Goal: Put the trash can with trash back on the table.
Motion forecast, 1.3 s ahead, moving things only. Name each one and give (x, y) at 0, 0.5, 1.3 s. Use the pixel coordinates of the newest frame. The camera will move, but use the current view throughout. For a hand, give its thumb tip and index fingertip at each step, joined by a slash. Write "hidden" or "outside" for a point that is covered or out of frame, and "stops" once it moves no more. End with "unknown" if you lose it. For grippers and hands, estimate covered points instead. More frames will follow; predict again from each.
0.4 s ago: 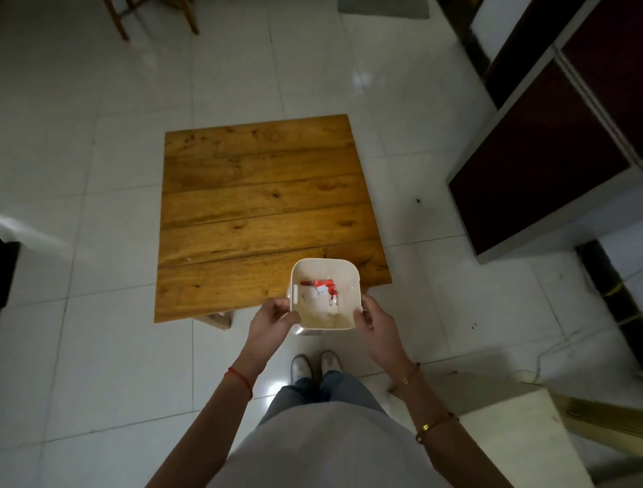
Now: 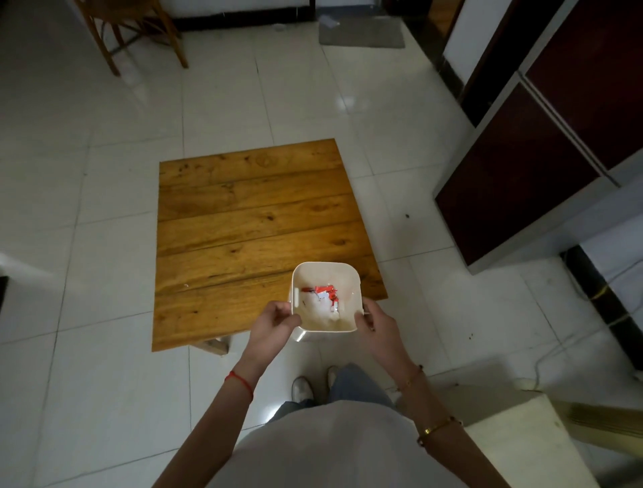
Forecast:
small beige trash can with wrappers: (327, 298) (338, 240) (314, 190)
left hand: (297, 318)/(293, 312) (315, 255)/(310, 252) (300, 202)/(297, 201)
right hand: (355, 311)/(355, 295) (363, 248)/(362, 236) (332, 193)/(330, 188)

